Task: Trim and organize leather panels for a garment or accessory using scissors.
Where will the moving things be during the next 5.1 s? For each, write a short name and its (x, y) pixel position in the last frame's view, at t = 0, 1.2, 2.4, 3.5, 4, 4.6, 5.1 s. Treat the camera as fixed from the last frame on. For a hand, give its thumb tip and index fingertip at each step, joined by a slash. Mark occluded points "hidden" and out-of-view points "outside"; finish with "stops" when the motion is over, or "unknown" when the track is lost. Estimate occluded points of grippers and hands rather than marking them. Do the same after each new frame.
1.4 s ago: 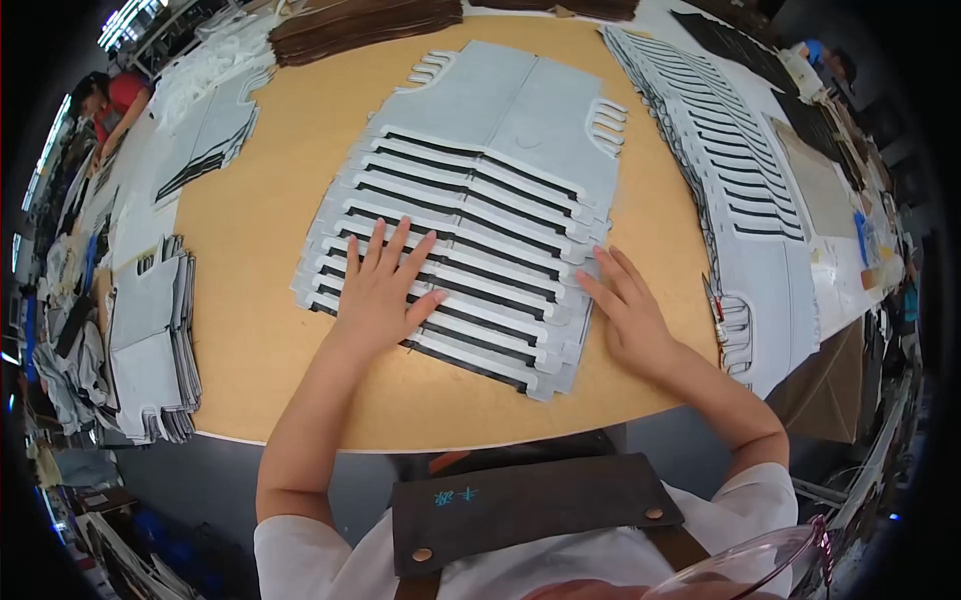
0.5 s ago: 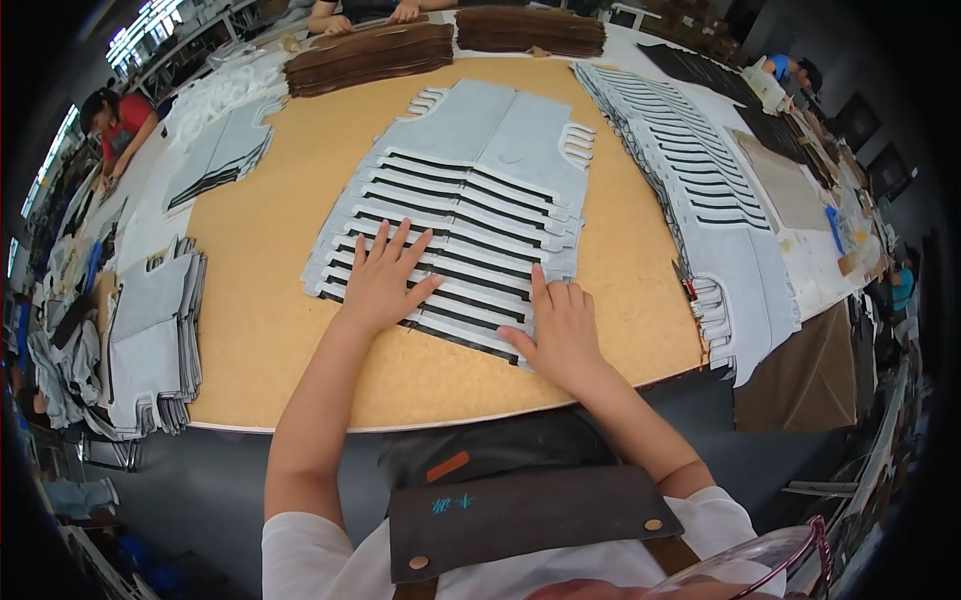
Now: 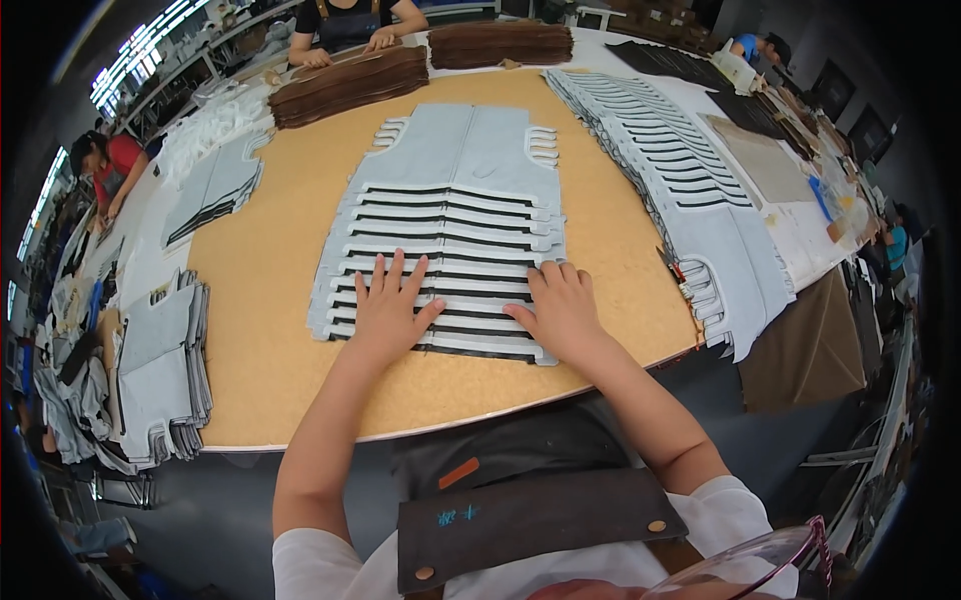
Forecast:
stack of gray slotted leather panels: (443, 229) (461, 274) (495, 291) (506, 274) (502, 275) (502, 275) (491, 281)
red-handled thread snips: (671, 265) (663, 264) (653, 379) (636, 347) (634, 347) (634, 347) (734, 435)
left hand: (441, 305)/(420, 262) (427, 340)/(415, 289) (631, 315)/(630, 298) (644, 306)/(635, 297) (643, 306)/(635, 297) (644, 308)/(635, 299) (622, 291)/(629, 282)
right hand: (511, 311)/(533, 277) (647, 279)/(663, 253) (665, 362)/(638, 379) (640, 338)/(623, 358) (638, 340)/(622, 359) (638, 341)/(624, 360) (716, 466)/(700, 429)

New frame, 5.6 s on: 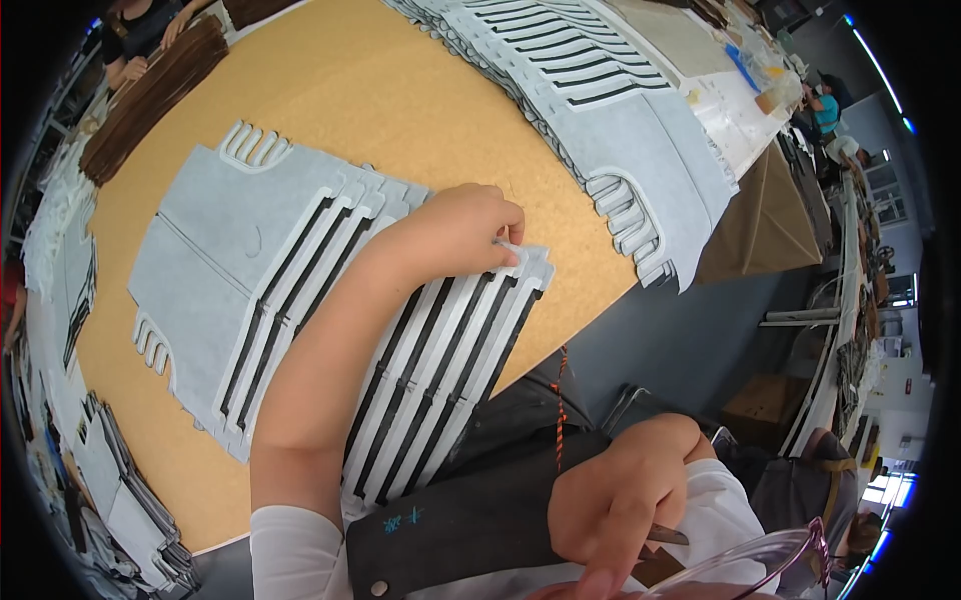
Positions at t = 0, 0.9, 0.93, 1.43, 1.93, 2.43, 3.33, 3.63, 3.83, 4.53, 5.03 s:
red-handled thread snips: (661, 534) (531, 332) (531, 331) (524, 314) (525, 313) (524, 313) (525, 310) (545, 327) (534, 310) (513, 320) (512, 318)
left hand: (506, 260)/(505, 243) (508, 250)/(499, 242) (508, 250)/(500, 242) (507, 249)/(500, 239) (509, 249)/(501, 239) (509, 250)/(501, 239) (509, 249)/(502, 239) (483, 224)/(485, 208) (490, 242)/(492, 222) (491, 252)/(482, 233) (491, 251)/(482, 232)
right hand: (642, 571)/outside (527, 310)/(503, 339) (525, 308)/(502, 338) (524, 295)/(502, 329) (521, 296)/(503, 328) (524, 292)/(508, 328) (519, 295)/(505, 325) (538, 304)/(508, 307) (532, 278)/(506, 275) (500, 292)/(485, 316) (502, 291)/(487, 317)

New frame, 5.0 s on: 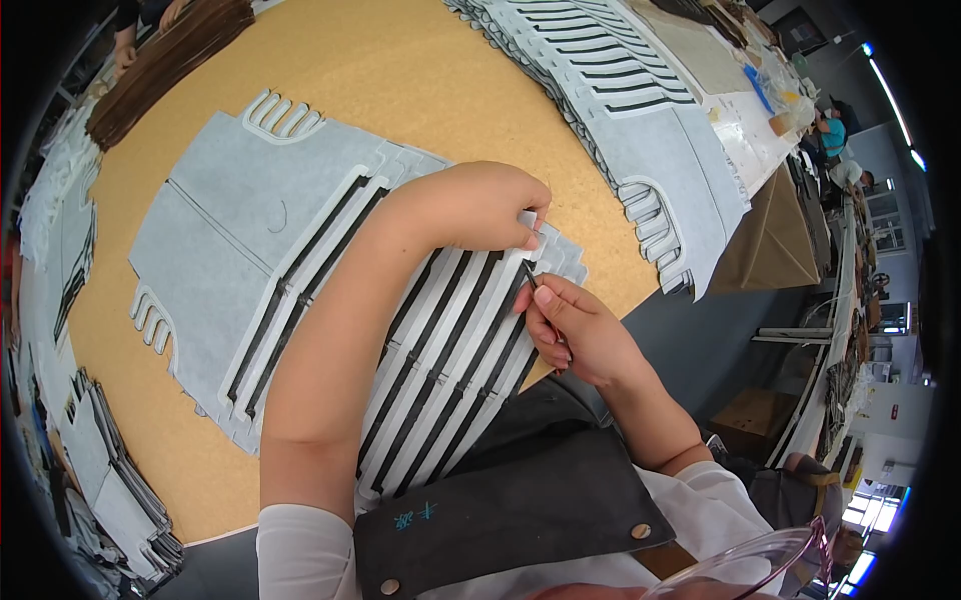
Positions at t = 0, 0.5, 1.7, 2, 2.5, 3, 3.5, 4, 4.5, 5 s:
red-handled thread snips: (547, 315) (548, 317) (525, 297) (525, 297) (525, 296) (524, 285) (511, 284) (508, 281) (507, 281) (520, 292)
right hand: (539, 287)/(521, 312) (539, 290)/(521, 312) (512, 262)/(494, 296) (510, 263)/(494, 298) (510, 263)/(495, 297) (523, 249)/(490, 250) (498, 247)/(475, 277) (495, 243)/(475, 274) (493, 245)/(476, 275) (504, 247)/(480, 267)

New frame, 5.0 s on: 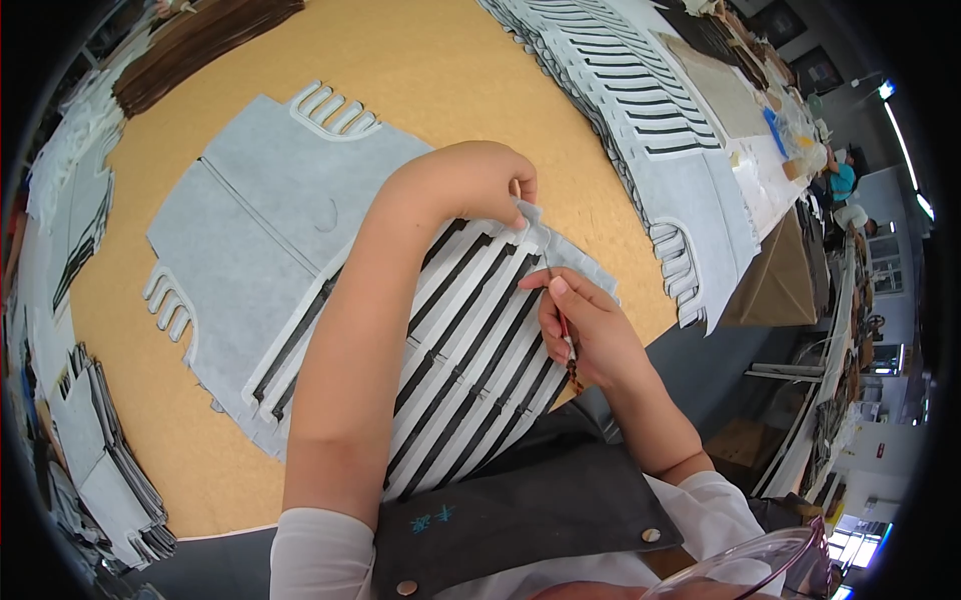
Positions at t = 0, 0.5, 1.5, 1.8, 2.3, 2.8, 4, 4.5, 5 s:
stack of gray slotted leather panels: (372, 312) (372, 310) (372, 310) (373, 310) (372, 310) (373, 312) (351, 299) (350, 297) (342, 294)
red-handled thread snips: (563, 318) (546, 281) (532, 290) (533, 290) (529, 289) hidden (543, 294) (536, 280) (522, 283)
left hand: (516, 224)/(513, 207) (510, 234)/(515, 219) (520, 222)/(508, 212) (519, 220)/(506, 212) (519, 222)/(505, 210) (520, 223)/(505, 212) (463, 203)/(469, 187) (479, 215)/(494, 190) (481, 216)/(471, 207)
right hand: (554, 275)/(526, 291) (547, 246)/(512, 246) (526, 254)/(501, 282) stops

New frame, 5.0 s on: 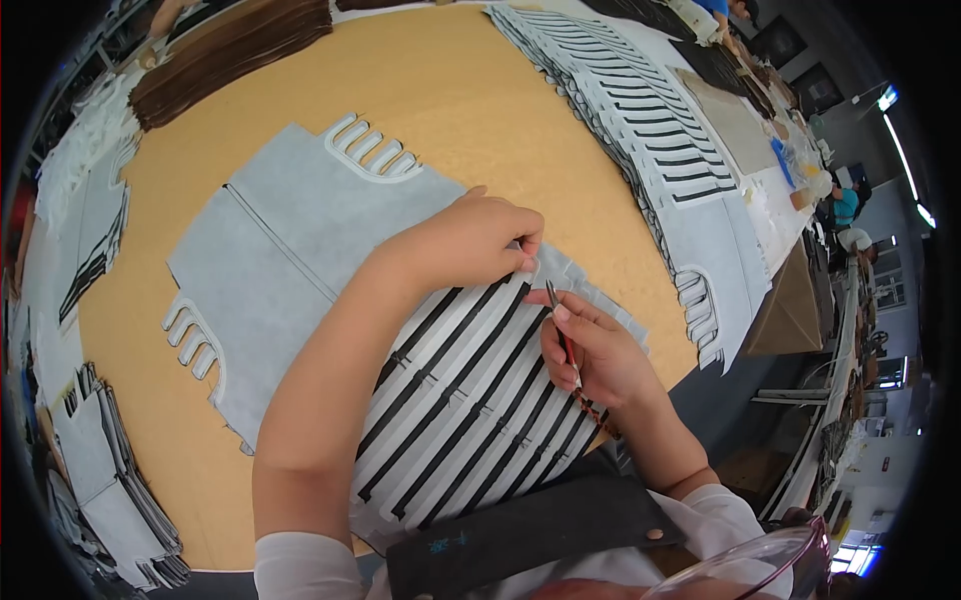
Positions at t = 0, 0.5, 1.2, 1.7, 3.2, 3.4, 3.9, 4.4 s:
red-handled thread snips: (565, 336) (549, 334) (545, 330) (545, 330) (566, 325) (548, 315) (534, 303) (528, 317)
left hand: (525, 269)/(515, 259) (536, 253)/(522, 240) (538, 251)/(523, 239) (537, 252)/(522, 239) (510, 243)/(516, 222) (501, 253)/(512, 232) (496, 247)/(496, 238) (495, 244)/(489, 240)
right hand: (558, 307)/(529, 305) (541, 301)/(519, 328) (536, 300)/(519, 326) (534, 298)/(519, 326) (564, 287)/(533, 278) (545, 282)/(518, 271) (524, 269)/(500, 261) (525, 282)/(502, 307)

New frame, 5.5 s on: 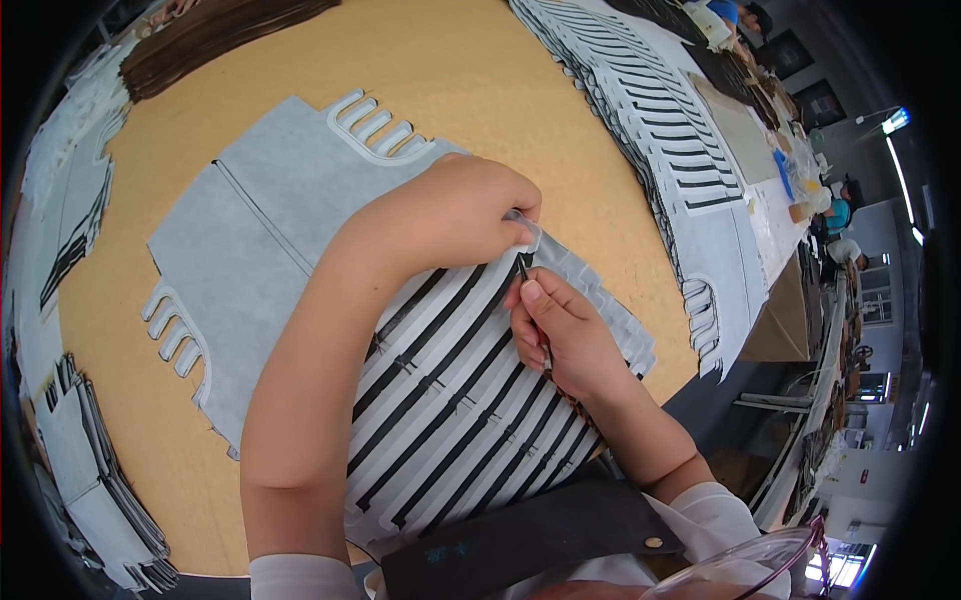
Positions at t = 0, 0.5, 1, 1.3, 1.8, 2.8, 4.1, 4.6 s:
red-handled thread snips: (535, 310) (536, 311) (534, 310) (535, 310) (536, 309) (520, 304) (530, 308) (517, 263)
left hand: (521, 236)/(507, 231) (522, 236)/(509, 232) (521, 235)/(507, 230) (521, 234)/(510, 229) (521, 235)/(515, 226) (503, 216)/(487, 213) (502, 207)/(507, 194) (472, 211)/(478, 198)
right hand: (528, 279)/(509, 308) (528, 279)/(510, 307) (526, 280)/(512, 307) (526, 279)/(511, 308) (527, 281)/(511, 306) (510, 266)/(486, 298) (521, 265)/(500, 297) (495, 222)/(492, 240)

